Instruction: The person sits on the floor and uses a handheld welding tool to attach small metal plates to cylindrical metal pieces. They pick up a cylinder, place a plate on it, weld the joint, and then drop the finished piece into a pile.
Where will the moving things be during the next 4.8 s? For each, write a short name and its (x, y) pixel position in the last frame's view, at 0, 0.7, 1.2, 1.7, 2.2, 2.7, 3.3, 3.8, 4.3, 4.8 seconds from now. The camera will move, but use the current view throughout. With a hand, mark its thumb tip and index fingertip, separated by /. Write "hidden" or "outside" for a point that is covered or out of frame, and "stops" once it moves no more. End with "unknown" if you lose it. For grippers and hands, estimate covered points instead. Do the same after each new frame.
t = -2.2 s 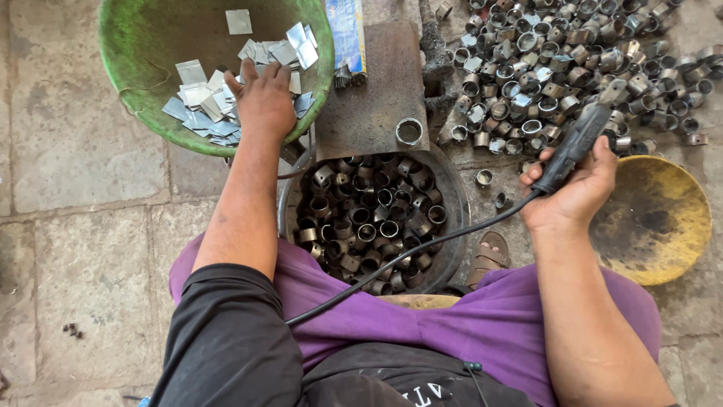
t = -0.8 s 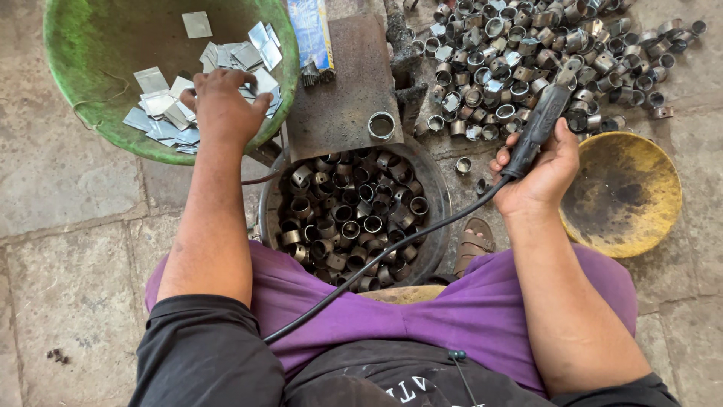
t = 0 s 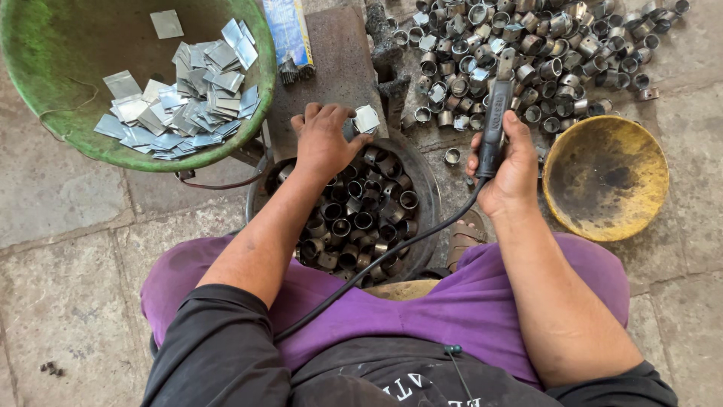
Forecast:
black welding electrode holder: (496, 116) (448, 126) (420, 141) (415, 146) (408, 152) (406, 153) (406, 153) (405, 156) (419, 132) (369, 170)
left hand: (367, 140)/(352, 116) (362, 137)/(356, 123) (362, 136)/(354, 123) (363, 136)/(354, 123) (364, 136)/(355, 122) (367, 143)/(355, 123) (364, 141)/(353, 123) (359, 140)/(356, 122) (353, 116)/(340, 96) (298, 63)/(284, 48)
right hand: (514, 116)/(497, 123) (429, 153)/(458, 121) (400, 172)/(433, 134) (396, 176)/(428, 140) (391, 179)/(418, 142) (387, 181)/(417, 144) (387, 181)/(417, 144) (388, 182)/(413, 147) (421, 151)/(428, 125) (379, 191)/(375, 164)

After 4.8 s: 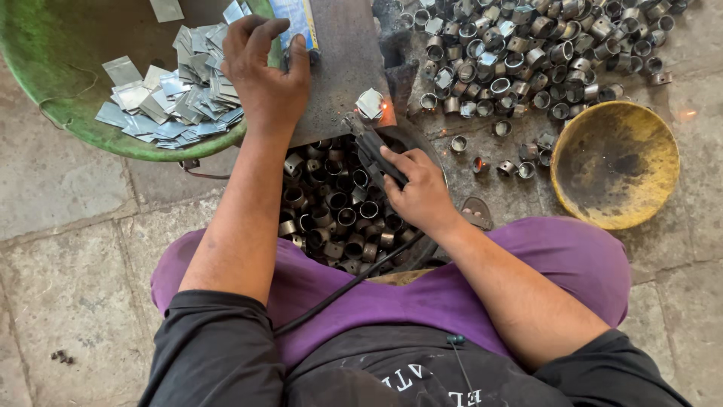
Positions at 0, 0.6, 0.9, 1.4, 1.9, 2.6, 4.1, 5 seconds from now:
black welding electrode holder: (376, 155) (382, 154) (383, 155) (480, 98) (499, 91) (583, 89) (571, 88) (547, 85)
short metal cylinder: (371, 107) (371, 107) (371, 107) (371, 107) (378, 105) (498, 112) hidden hidden
small square metal plate: (371, 104) (371, 104) (371, 104) (371, 104) (379, 100) (503, 109) hidden hidden
left hand: (302, 42)/(287, 26) (301, 48)/(287, 30) (303, 49)/(287, 29) (362, 117)/(353, 58) (374, 120)/(378, 61) (432, 171)/(441, 124) (247, 100)/(260, 58) (258, 97)/(260, 73)
right hand: (386, 177)/(382, 149) (386, 175)/(385, 145) (387, 176)/(386, 146) (490, 115)/(490, 92) (509, 120)/(509, 97) (594, 109)/(577, 95) (596, 94)/(564, 94) (566, 94)/(538, 94)

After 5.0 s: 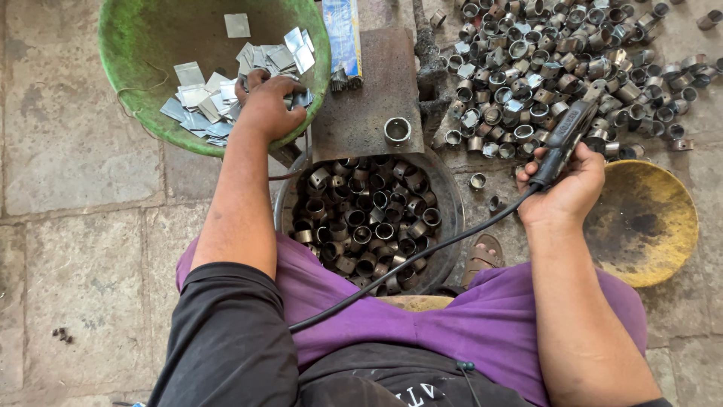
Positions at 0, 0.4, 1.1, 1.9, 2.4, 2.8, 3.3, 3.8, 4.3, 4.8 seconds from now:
black welding electrode holder: (567, 136) (564, 136) (559, 141) (546, 139) (540, 139) (517, 138) (489, 145) (446, 165) (439, 169) (437, 168)
left hand: (299, 112)/(304, 91) (299, 113)/(303, 85) (405, 146)/(415, 110) (396, 144)/(395, 100) (391, 142)/(390, 96) (393, 142)/(391, 99) (394, 141)/(396, 115) (394, 143)/(394, 133) (396, 150)/(396, 132) (395, 152)/(396, 131)
right hand: (584, 145)/(558, 143) (582, 145)/(557, 143) (576, 151)/(550, 149) (568, 149)/(542, 145) (563, 148)/(536, 145) (539, 146)/(518, 142) (501, 152)/(494, 144) (430, 186)/(457, 155) (422, 192)/(452, 160) (419, 192)/(451, 160)

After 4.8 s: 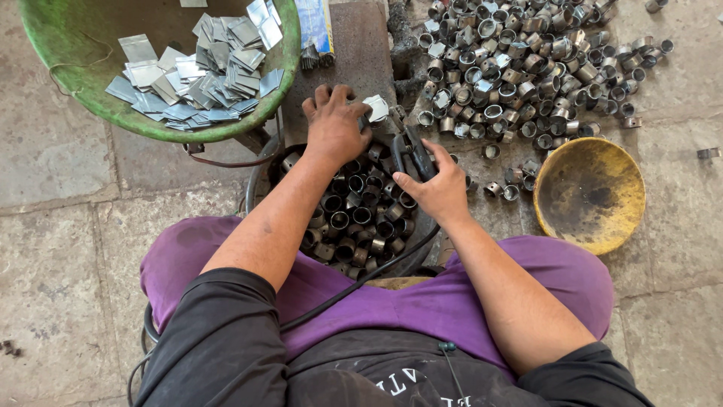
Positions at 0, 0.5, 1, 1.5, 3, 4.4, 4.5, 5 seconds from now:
black welding electrode holder: (411, 150) (411, 150) (413, 149) (409, 156) (409, 151) (426, 140) (433, 138) (381, 157)
left hand: (366, 134)/(366, 113) (367, 134)/(366, 113) (367, 135)/(366, 112) (365, 137)/(366, 113) (359, 136)/(362, 117) (362, 132)/(364, 107) (360, 117)/(362, 92) (334, 66)/(333, 37)
right hand: (394, 176)/(424, 142) (393, 177)/(424, 142) (402, 168)/(424, 140) (394, 186)/(425, 141) (396, 174)/(422, 143) (419, 156)/(432, 141) (428, 151)/(435, 135) (389, 182)/(392, 153)

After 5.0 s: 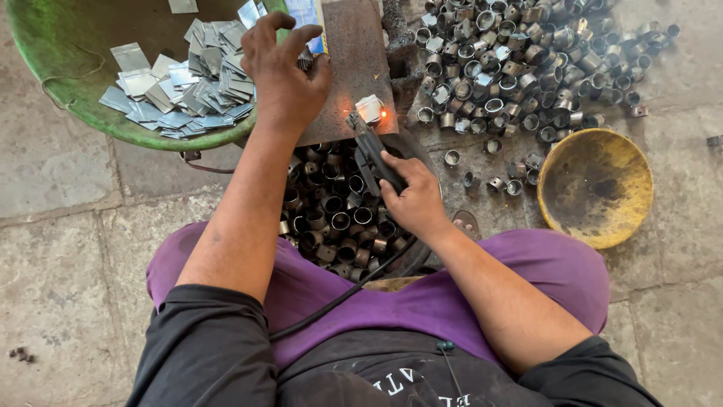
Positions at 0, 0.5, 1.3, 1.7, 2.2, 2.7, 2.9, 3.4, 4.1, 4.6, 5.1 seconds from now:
black welding electrode holder: (374, 156) (387, 162) (372, 150) (375, 150) (375, 152) (491, 110) (496, 112) (504, 119) (555, 121) (587, 130) (557, 125)
short metal cylinder: (369, 112) (369, 112) (369, 112) (369, 112) (369, 112) (369, 112) (369, 112) (375, 112) (397, 209) hidden hidden
small square metal plate: (369, 109) (369, 109) (369, 109) (369, 109) (369, 109) (369, 109) (369, 109) (375, 109) (398, 207) hidden hidden
left hand: (320, 64)/(317, 34) (315, 66)/(311, 37) (310, 53)/(302, 26) (309, 61)/(304, 33) (308, 61)/(304, 31) (340, 102)/(338, 53) (361, 128)/(373, 61) (365, 124)/(390, 71) (399, 214)/(431, 181) (323, 79)/(316, 69) (301, 56)/(294, 41)
right hand: (383, 182)/(385, 152) (384, 181)/(383, 154) (380, 179)/(380, 151) (382, 177)/(383, 150) (383, 177)/(383, 151) (499, 129)/(488, 113) (506, 134)/(494, 122) (525, 127)/(500, 129) (599, 131)/(545, 131) (607, 148)/(565, 143) (583, 148)/(543, 120)

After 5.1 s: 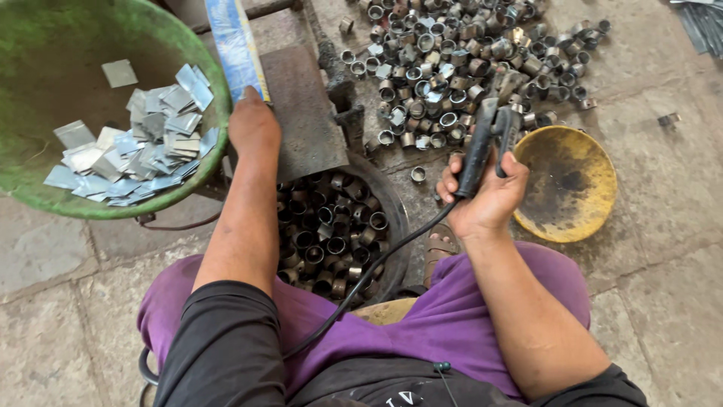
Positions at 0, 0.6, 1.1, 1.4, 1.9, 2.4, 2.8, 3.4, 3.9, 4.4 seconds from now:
black welding electrode holder: (486, 138) (482, 138) (473, 134) (465, 137) (436, 186) (444, 146) (439, 176) (423, 221) (412, 212) (414, 253)
thin welding rod: hidden hidden (264, 112) (277, 160) outside (195, 229) (295, 251) (266, 289) (255, 294) (263, 261)
left hand: (257, 107)/(249, 96) (250, 105)/(240, 93) (299, 167)/(290, 162) (314, 226)/(319, 213) outside (223, 285)/(232, 265) (259, 290)/(262, 267) (252, 309)/(257, 283) (240, 313)/(251, 287) (203, 301)/(200, 289)
right hand: (512, 155)/(474, 134) (505, 151)/(471, 139) (499, 141)/(461, 135) (488, 135)/(456, 137) (412, 215)/(439, 176) (426, 176)/(452, 158) (414, 211)/(420, 203) (407, 249)/(409, 239) (399, 242)/(406, 229) (403, 285)/(397, 227)

